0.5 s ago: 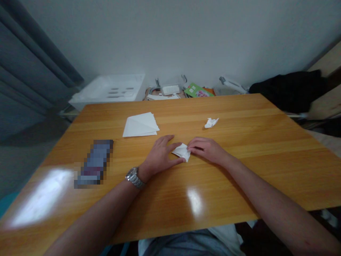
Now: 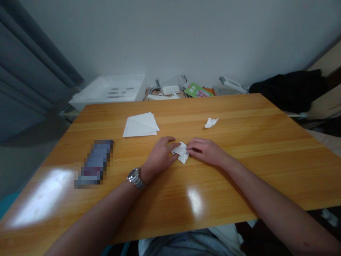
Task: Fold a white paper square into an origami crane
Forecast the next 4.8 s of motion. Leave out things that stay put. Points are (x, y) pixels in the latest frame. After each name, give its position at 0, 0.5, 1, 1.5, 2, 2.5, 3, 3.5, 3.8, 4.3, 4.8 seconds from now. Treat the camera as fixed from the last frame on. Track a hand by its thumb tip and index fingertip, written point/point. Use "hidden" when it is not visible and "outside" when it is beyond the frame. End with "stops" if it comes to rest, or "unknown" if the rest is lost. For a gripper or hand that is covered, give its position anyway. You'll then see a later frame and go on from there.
left hand: (177, 153)/(181, 144) (178, 149)/(180, 147) (176, 146)/(175, 149) (176, 144)/(174, 145) (178, 142)/(178, 139) (179, 144)/(178, 143) (178, 145)/(180, 143) (183, 143)/(183, 144) (183, 143)/(183, 144) (183, 147)/(184, 142) (180, 149)/(184, 144)
right hand: (188, 151)/(186, 153) (187, 151)/(185, 151) (185, 146)/(186, 148) (184, 148)/(186, 147) (185, 149)/(186, 144) (184, 149)/(189, 148) (189, 147)/(188, 144) (187, 144)/(185, 144) (187, 143)/(186, 143) (188, 145)/(186, 144) (190, 147)/(187, 144)

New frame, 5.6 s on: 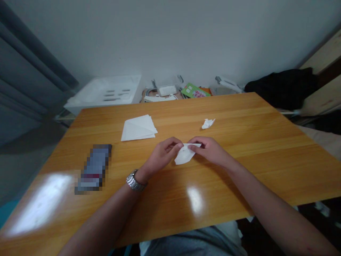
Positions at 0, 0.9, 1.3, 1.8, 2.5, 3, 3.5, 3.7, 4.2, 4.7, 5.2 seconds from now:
partly folded white origami paper: (185, 153) (185, 156) (185, 149) (185, 157) (186, 156) (187, 157) (188, 157) (189, 156) (187, 161) (187, 156) (185, 158)
left hand: (182, 146)/(182, 148) (180, 148)/(179, 151) (179, 152)/(179, 144) (181, 155)/(185, 150) (180, 156)/(184, 152) (182, 154)/(181, 154) (180, 154)/(183, 147) (177, 148)/(181, 144) (185, 154)/(184, 156) (182, 153)/(181, 156) (182, 154)/(182, 150)
right hand: (189, 147)/(187, 148) (188, 146)/(186, 149) (190, 142)/(189, 145) (183, 151)/(185, 156) (185, 152)/(188, 158) (186, 154)/(187, 159) (188, 154)/(189, 158) (190, 152)/(191, 156) (186, 156)/(186, 159) (190, 152)/(188, 155) (191, 153)/(189, 155)

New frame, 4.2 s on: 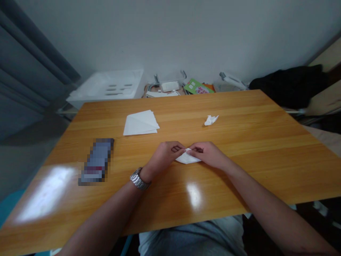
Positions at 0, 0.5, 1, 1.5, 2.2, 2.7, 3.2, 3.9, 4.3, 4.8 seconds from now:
partly folded white origami paper: (188, 156) (188, 152) (186, 154) (184, 155) (184, 153) (186, 157) (185, 144) (184, 144) (183, 143) (185, 147)
left hand: (186, 150)/(185, 152) (184, 149)/(182, 151) (183, 150)/(183, 146) (184, 148)/(183, 151) (183, 148)/(182, 150) (185, 151)/(183, 152) (181, 145)/(176, 145) (185, 147)/(182, 142) (184, 146)/(178, 139) (180, 144)/(180, 143)
right hand: (187, 152)/(187, 155) (191, 148)/(189, 151) (193, 149)/(191, 151) (193, 148)/(191, 151) (194, 144)/(193, 149) (194, 145)/(192, 148) (189, 147)/(187, 141) (188, 151)/(184, 139) (189, 149)/(186, 138) (191, 148)/(184, 142)

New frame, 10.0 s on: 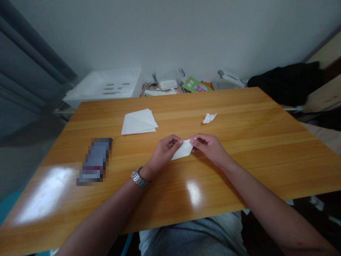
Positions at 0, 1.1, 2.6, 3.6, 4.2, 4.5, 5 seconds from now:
partly folded white origami paper: (183, 149) (185, 151) (186, 143) (187, 148) (187, 149) (183, 140) (184, 148)
left hand: (184, 143)/(182, 145) (185, 144)/(184, 147) (181, 141)/(178, 142) (179, 138)/(179, 143) (183, 142)/(181, 145) (176, 136)/(175, 139) (185, 144)/(184, 144)
right hand: (190, 141)/(189, 144) (187, 143)/(187, 146) (192, 139)/(192, 140) (186, 144)/(189, 151) (188, 144)/(189, 151) (189, 141)/(188, 141) (190, 144)/(189, 147)

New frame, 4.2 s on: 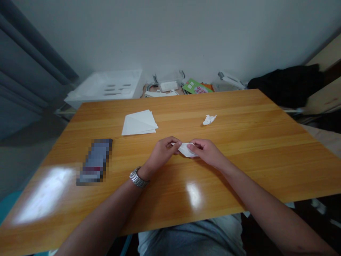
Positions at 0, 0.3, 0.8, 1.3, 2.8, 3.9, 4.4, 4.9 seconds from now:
partly folded white origami paper: (187, 150) (183, 142) (184, 149) (183, 147) stops
left hand: (183, 143)/(181, 146) (176, 137)/(175, 140) (184, 146)/(184, 145) (182, 143)/(180, 144) (184, 143)/(179, 143) (184, 143)/(180, 146) (182, 141)/(180, 145) (179, 137)/(177, 140)
right hand: (187, 145)/(189, 152) (189, 143)/(188, 143) (190, 145)/(189, 149) (190, 143)/(191, 146) (182, 152)/(182, 156) (184, 150)/(185, 155) (184, 151)/(186, 155) (183, 153)/(185, 156)

